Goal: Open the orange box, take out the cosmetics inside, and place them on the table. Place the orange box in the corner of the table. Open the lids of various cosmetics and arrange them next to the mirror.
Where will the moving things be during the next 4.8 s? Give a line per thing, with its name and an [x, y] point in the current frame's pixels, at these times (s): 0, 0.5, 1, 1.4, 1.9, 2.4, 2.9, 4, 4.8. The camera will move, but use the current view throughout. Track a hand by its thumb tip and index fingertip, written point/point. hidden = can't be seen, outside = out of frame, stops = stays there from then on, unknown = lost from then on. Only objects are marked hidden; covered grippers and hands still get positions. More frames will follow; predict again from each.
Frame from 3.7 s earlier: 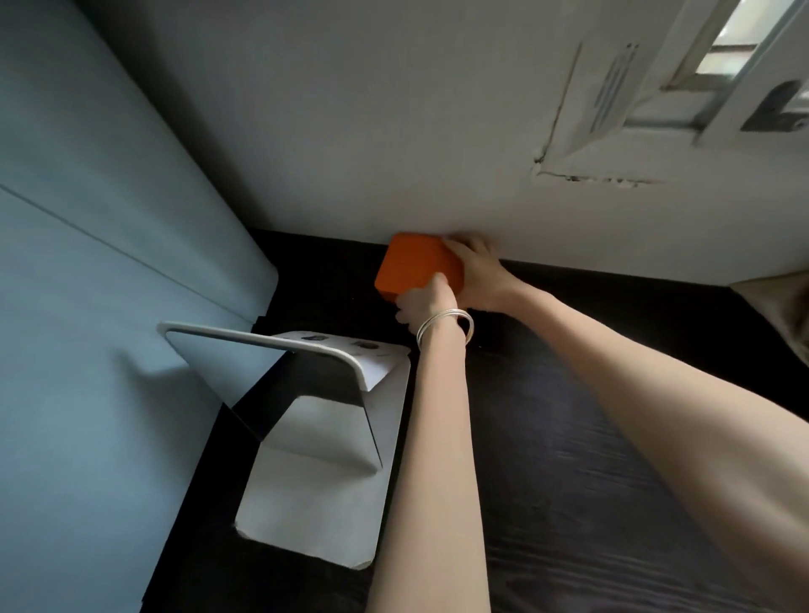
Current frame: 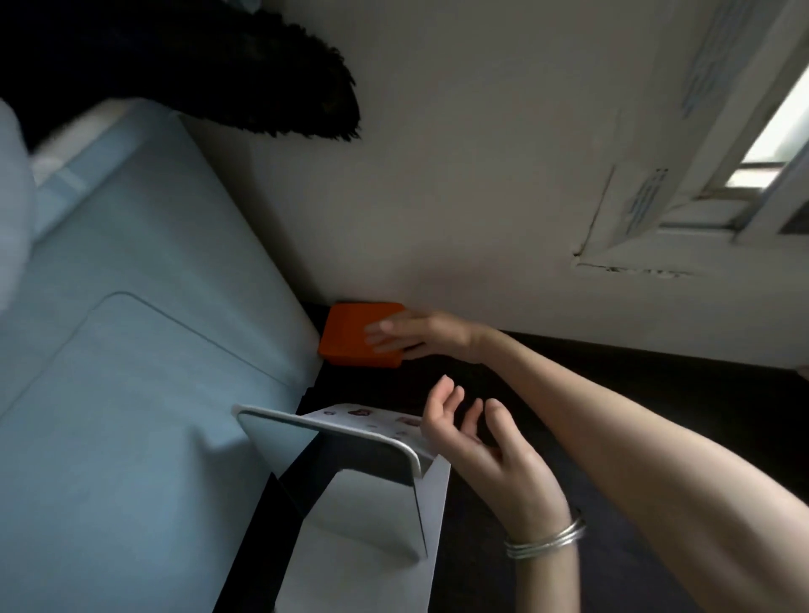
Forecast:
orange box: [362, 334] [375, 302] stops
right hand: [380, 326]/[368, 331] outside unknown

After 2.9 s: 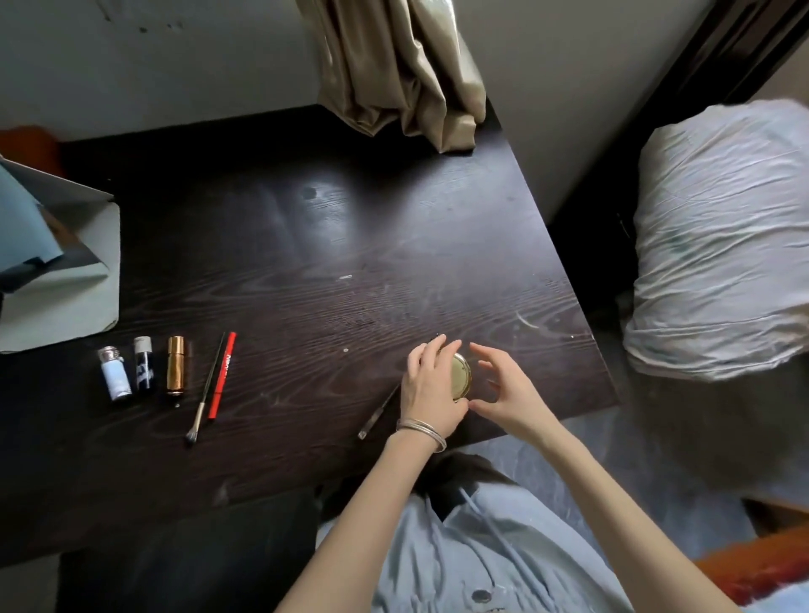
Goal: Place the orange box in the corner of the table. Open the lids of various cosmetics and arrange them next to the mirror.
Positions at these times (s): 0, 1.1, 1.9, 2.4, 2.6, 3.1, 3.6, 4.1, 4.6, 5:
jar with gold lid: [455, 375] [339, 309] [313, 301] stops
pale lavender lipstick cap: [116, 379] [116, 379] [116, 379] [111, 373] [107, 371] [84, 324] [33, 330] [31, 308] outside outside
rose-gold lipstick: [109, 354] [109, 354] [109, 354] [112, 356] [114, 354] [126, 331] [167, 308] [132, 294] [109, 305] [76, 307]
left hand: [465, 394]/[456, 337] [355, 323]/[331, 291] [201, 343]/[161, 310] [122, 373]/[91, 363] [115, 376]/[96, 370] [89, 327]/[74, 307] [58, 326]/[51, 314] [69, 302]/[67, 293] outside outside
right hand: [467, 403]/[470, 345] [360, 329]/[329, 288] [213, 354]/[183, 312] [132, 375]/[116, 344] [136, 370]/[119, 343] [118, 346]/[108, 321] [168, 318]/[170, 298] [125, 311]/[132, 300] [96, 325]/[106, 315] [69, 326]/[70, 314]

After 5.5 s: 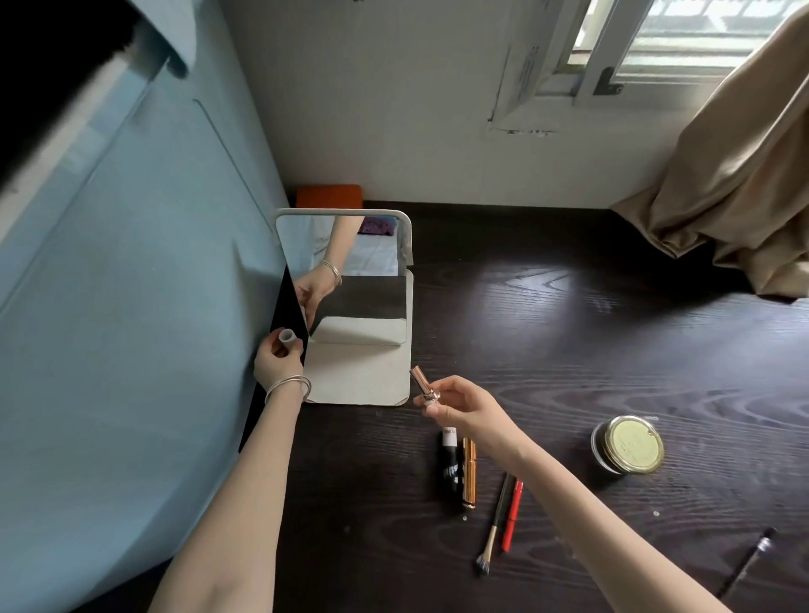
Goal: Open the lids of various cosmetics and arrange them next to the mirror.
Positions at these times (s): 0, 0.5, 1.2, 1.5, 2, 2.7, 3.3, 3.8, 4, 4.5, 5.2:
rose-gold lipstick: [425, 386] [407, 388] [420, 410] [417, 411] [421, 409] [420, 409] [408, 417] [402, 414] [402, 415] [385, 413] [296, 377]
left hand: [296, 339]/[287, 332] [389, 389]/[379, 368] [421, 398]/[418, 389] [423, 394]/[414, 396] [428, 387]/[417, 392] [435, 400]/[416, 398] [420, 393]/[405, 400] [413, 388]/[397, 398] [413, 391]/[398, 399] [386, 436]/[382, 404] [313, 384]/[297, 377]
right hand: [423, 407]/[424, 394] [408, 408]/[407, 395] [421, 426]/[414, 404] [428, 406]/[410, 396] [426, 401]/[410, 398] [404, 441]/[409, 381] [408, 437]/[401, 381] [398, 440]/[395, 377] [403, 435]/[397, 382] [393, 431]/[382, 366] [357, 401]/[355, 351]

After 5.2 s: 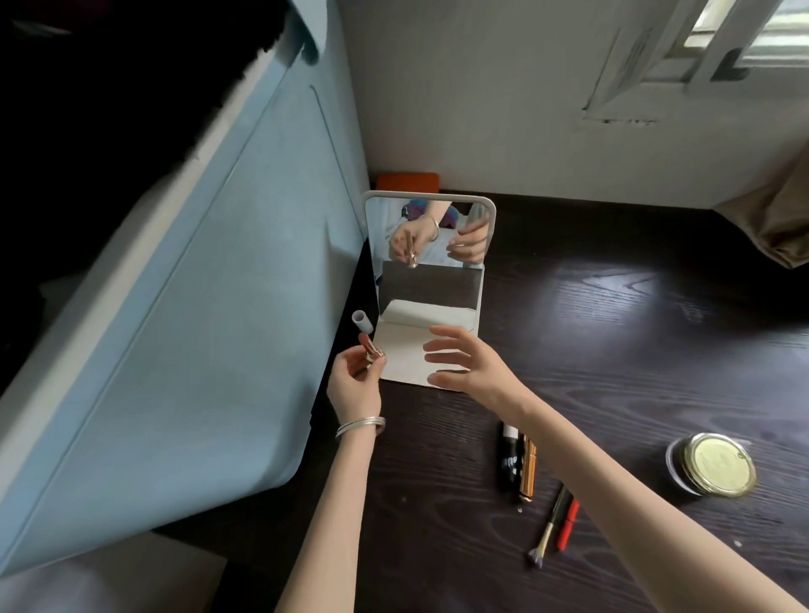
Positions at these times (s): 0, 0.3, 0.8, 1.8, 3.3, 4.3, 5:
black lipstick cap: [508, 461] [508, 461] [508, 461] [509, 451] [497, 402] [481, 428] [481, 432]
red lipstick with white base: [511, 431] [511, 431] [511, 431] [510, 427] [541, 405] [533, 408] [518, 402]
left hand: [383, 359]/[370, 350] [363, 352]/[356, 350] [368, 350]/[354, 345] [523, 458]/[494, 436] [519, 410]/[516, 393] [493, 448]/[491, 419] [530, 400]/[520, 390]
right hand: [427, 378]/[429, 331] [430, 375]/[427, 333] [446, 375]/[441, 336] [544, 482]/[540, 445] [539, 423]/[547, 401] [529, 431]/[535, 409] [514, 434]/[516, 399]

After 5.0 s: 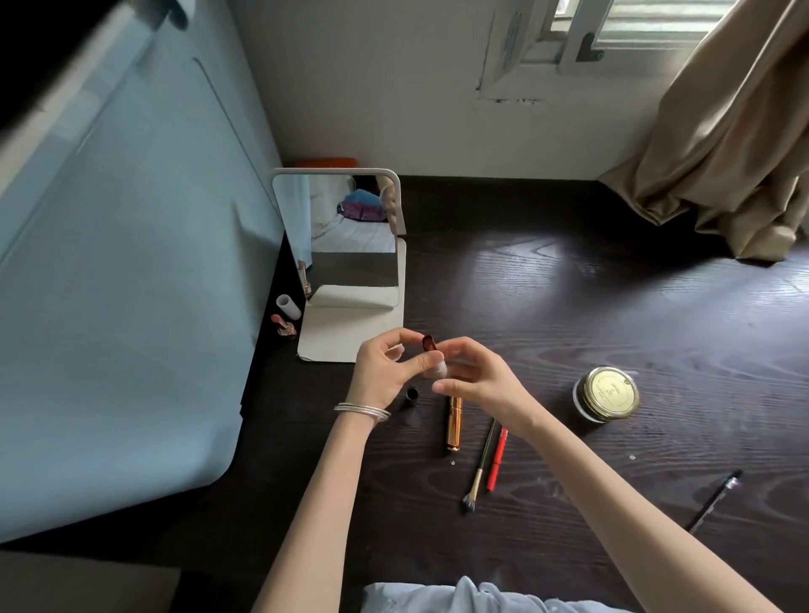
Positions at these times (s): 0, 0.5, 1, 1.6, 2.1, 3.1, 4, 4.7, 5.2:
black lipstick cap: [411, 397] [411, 397] [411, 397] [411, 397] [411, 397] [411, 397] [411, 394] [414, 320] [412, 323]
red lipstick with white base: [435, 358] [429, 352] [425, 349] [426, 346] [418, 332] [415, 306] stops
left hand: [443, 353]/[434, 345] [442, 338]/[429, 336] [439, 335]/[424, 334] [439, 330]/[424, 331] [431, 326]/[416, 317] [409, 330]/[396, 311] [388, 412]/[385, 387] [407, 381]/[407, 358] [416, 394]/[415, 372]
right hand: [432, 386]/[432, 355] [425, 379]/[430, 349] [423, 376]/[428, 347] [418, 373]/[422, 344] [418, 354]/[423, 337] [412, 319]/[415, 303] [411, 406]/[409, 387] [413, 330]/[417, 317] [417, 336]/[424, 312]

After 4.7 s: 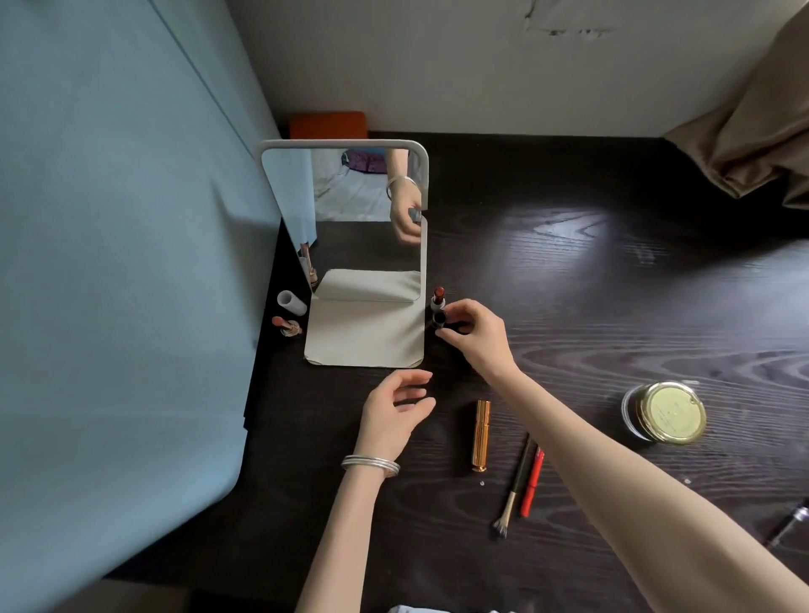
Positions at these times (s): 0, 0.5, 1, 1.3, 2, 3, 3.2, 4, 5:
gold lipstick cap: [480, 450] [480, 450] [479, 449] [479, 437] [452, 395] [414, 385] [409, 380] [424, 348] [439, 355]
gold lipstick: [483, 413] [483, 413] [483, 412] [488, 413] [496, 393] [504, 385] [497, 387] [495, 368] [476, 361]
left hand: [433, 399]/[433, 373] [443, 413]/[442, 390] [480, 442]/[467, 417] [491, 444]/[476, 424] [482, 414]/[478, 383] [432, 401]/[425, 377] [425, 394]/[417, 375] [437, 361]/[426, 336] [451, 377]/[433, 351]
right hand: [437, 331]/[442, 315] [443, 340]/[451, 311] [508, 426]/[488, 401] [501, 433]/[484, 409] [480, 417]/[485, 394] [511, 403]/[514, 385] [505, 406]/[508, 388] [505, 384]/[501, 369] [491, 378]/[480, 365]

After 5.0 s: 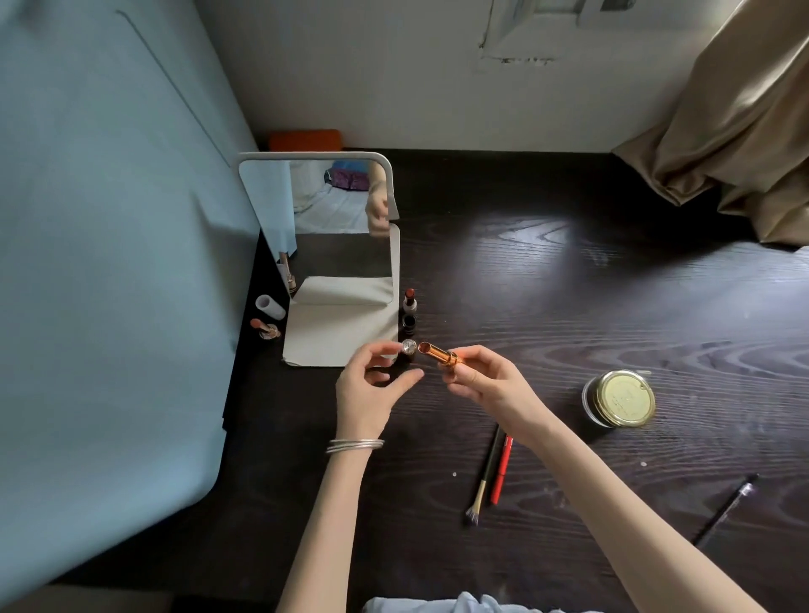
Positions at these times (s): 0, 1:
gold lipstick: [442, 355] [437, 404]
left hand: [419, 370]/[402, 346] [449, 395]/[439, 388]
right hand: [455, 368]/[446, 358] [439, 422]/[436, 402]

